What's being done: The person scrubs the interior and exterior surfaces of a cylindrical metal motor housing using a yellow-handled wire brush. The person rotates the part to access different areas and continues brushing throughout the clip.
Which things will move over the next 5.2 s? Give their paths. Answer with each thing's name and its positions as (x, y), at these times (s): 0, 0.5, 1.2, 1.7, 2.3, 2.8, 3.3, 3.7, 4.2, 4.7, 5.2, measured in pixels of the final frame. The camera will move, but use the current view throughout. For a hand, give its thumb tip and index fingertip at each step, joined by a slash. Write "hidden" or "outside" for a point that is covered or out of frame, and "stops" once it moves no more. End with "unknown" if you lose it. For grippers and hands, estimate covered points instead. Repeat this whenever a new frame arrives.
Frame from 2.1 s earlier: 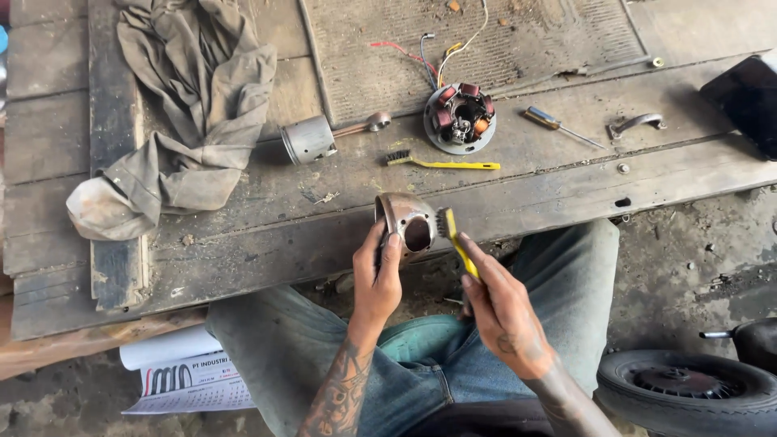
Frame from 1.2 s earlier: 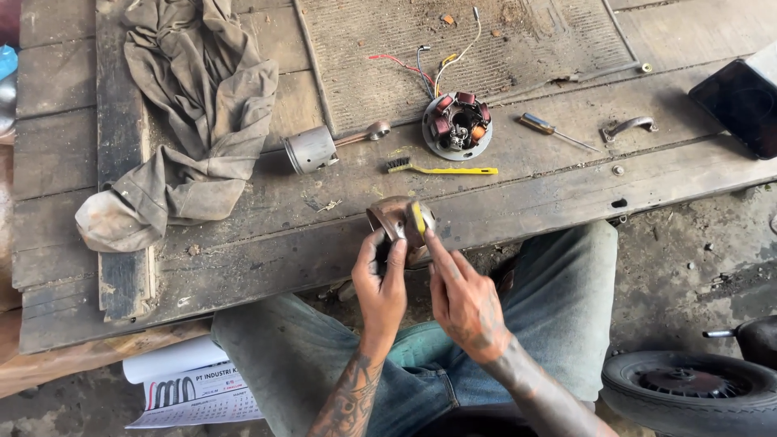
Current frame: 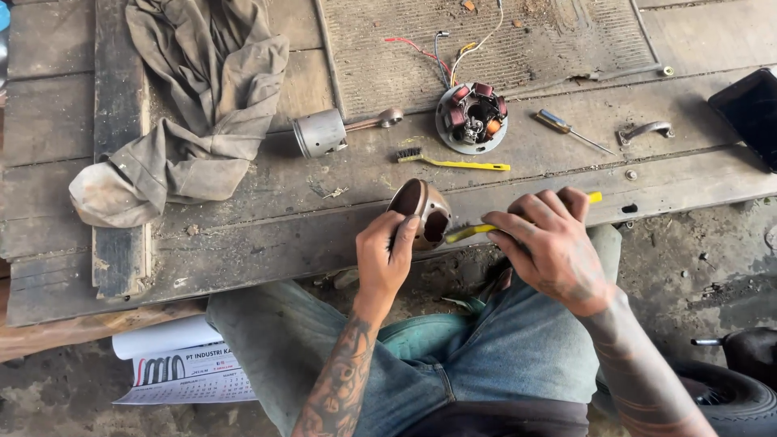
round metal motor housing: (421, 214) (423, 214) (421, 215) (422, 218) (417, 207) (416, 207) (419, 216) (418, 222) (411, 228) stops
yellow-handled wire brush: (510, 221) (544, 157) (511, 155) (528, 137) (497, 192) (495, 179) (498, 181) (534, 129) (488, 177) (476, 198) (482, 174)
left hand: (410, 213)/(416, 234) (406, 213)/(398, 242) (400, 205)/(402, 240) (402, 204)/(399, 241) (412, 205)/(412, 239) (404, 204)/(407, 242) (401, 206)/(400, 244) (397, 208)/(390, 241) (390, 209)/(383, 241) (388, 206)/(380, 239) (386, 201)/(379, 239)
right hand: (489, 235)/(487, 221) (500, 178)/(502, 170) (488, 174)/(485, 179) (495, 162)/(496, 165) (469, 222)/(465, 223) (467, 210)/(465, 212) (470, 206)/(474, 204) (501, 151)/(503, 146) (468, 194)/(463, 185) (459, 216)/(454, 216) (460, 196)/(458, 185)

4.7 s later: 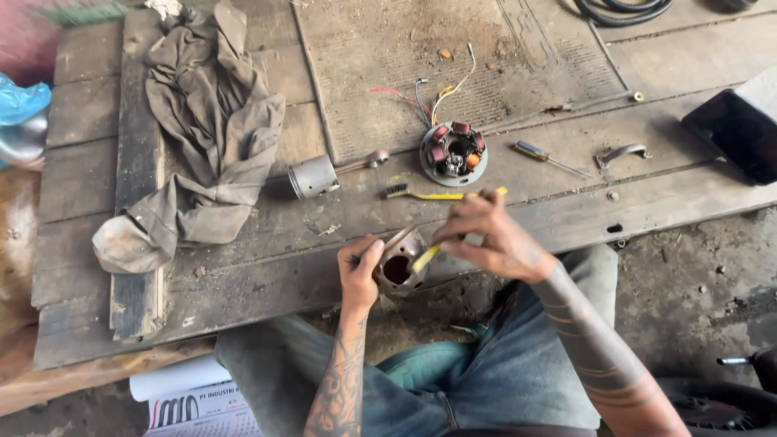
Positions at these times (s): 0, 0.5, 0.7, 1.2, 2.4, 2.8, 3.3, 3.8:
yellow-handled wire brush: (455, 231) (458, 209) (457, 209) (467, 221) (460, 239) (479, 220) (466, 227) (451, 234)
right hand: (440, 248)/(436, 248) (439, 230)/(438, 219) (433, 232)/(434, 223) (447, 236)/(444, 232) (441, 255)/(435, 252) (454, 233)/(453, 225) (454, 243)/(447, 237) (432, 247)/(428, 246)

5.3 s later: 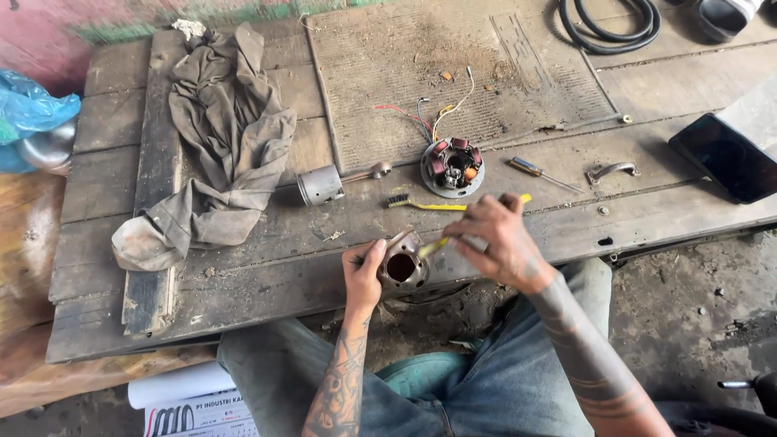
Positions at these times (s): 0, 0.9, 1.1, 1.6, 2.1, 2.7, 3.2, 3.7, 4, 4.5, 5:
yellow-handled wire brush: (471, 227) (456, 224) (452, 226) (455, 219) (447, 227) (452, 220) (453, 228) (458, 225) (460, 218) (455, 221) (448, 234)
right hand: (448, 241)/(448, 238) (437, 240)/(435, 235) (435, 241)/(432, 235) (436, 236)/(434, 227) (428, 238)/(424, 235) (434, 234)/(428, 227) (437, 244)/(432, 240) (438, 240)/(436, 236) (442, 230)/(438, 225) (436, 237)/(435, 232) (428, 248)/(428, 244)

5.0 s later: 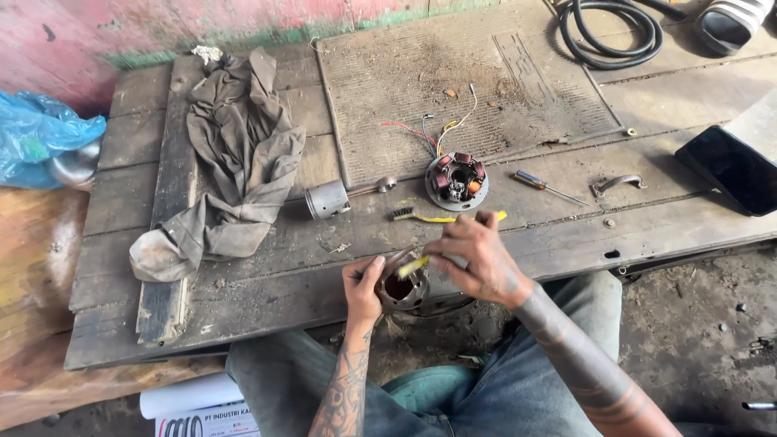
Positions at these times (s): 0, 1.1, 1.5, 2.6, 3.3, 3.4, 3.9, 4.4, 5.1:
round metal motor housing: (402, 280) (399, 279) (403, 278) (410, 275) (414, 284) (412, 285) (412, 291) (401, 285) (396, 257)
yellow-handled wire brush: (447, 246) (456, 235) (459, 235) (495, 213) (477, 226) stops
left hand: (383, 259)/(376, 286) (381, 254)/(374, 286) (384, 255)/(374, 283) (389, 262)/(386, 290) (406, 310)/(367, 269) (411, 308)/(373, 263) (431, 325)/(388, 266) (418, 311)/(390, 260) (408, 283)/(387, 234)
right hand: (428, 261)/(427, 257) (438, 250)/(436, 246) (441, 250)/(441, 244) (501, 213)/(491, 210) (481, 225)/(475, 223) (479, 226)/(474, 223) (474, 228)/(472, 224) stops

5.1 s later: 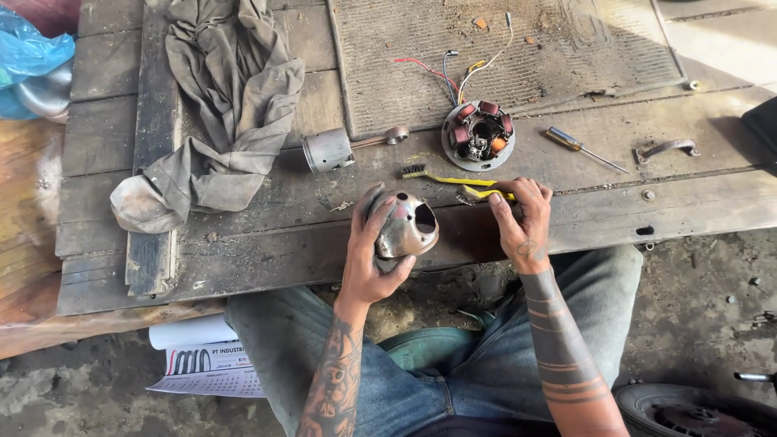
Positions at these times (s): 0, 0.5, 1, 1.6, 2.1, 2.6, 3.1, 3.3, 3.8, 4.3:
round metal motor housing: (404, 226) (404, 237) (406, 237) (399, 236) (400, 236) (392, 236) (399, 237) (397, 237) (397, 238) (390, 236)
yellow-handled wire brush: (497, 194) (469, 229) (479, 216) (465, 230) (475, 215) (451, 221) (458, 194) (454, 199) (450, 194) (443, 206)
left hand: (416, 255)/(395, 199) (427, 270)/(386, 202) (413, 258)/(392, 202) (401, 255)/(385, 202) (398, 254)/(385, 201) (392, 257)/(385, 204) stops
right hand: (492, 195)/(490, 193) (458, 218)/(467, 231) (450, 211)/(477, 219) (434, 229)/(462, 231) (436, 217)/(470, 217) (412, 230)/(445, 229) (422, 203)/(455, 197) (418, 210)/(450, 202) (417, 202)/(449, 196) (405, 223)/(436, 215)

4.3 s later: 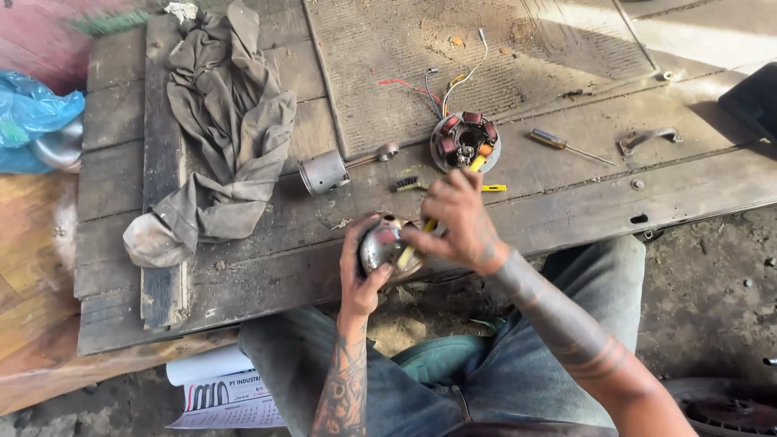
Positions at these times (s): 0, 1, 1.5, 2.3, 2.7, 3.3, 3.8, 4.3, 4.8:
yellow-handled wire brush: (436, 216) (437, 205) (440, 199) (429, 224) (438, 204) (426, 223) (436, 204) stops
right hand: (401, 236)/(430, 226) (405, 217)/(432, 208) (408, 205)/(436, 202) (396, 238)/(425, 230) (406, 216)/(432, 210) (391, 247)/(417, 235) (401, 221)/(429, 211) (405, 207)/(434, 201) (407, 210)/(434, 204)

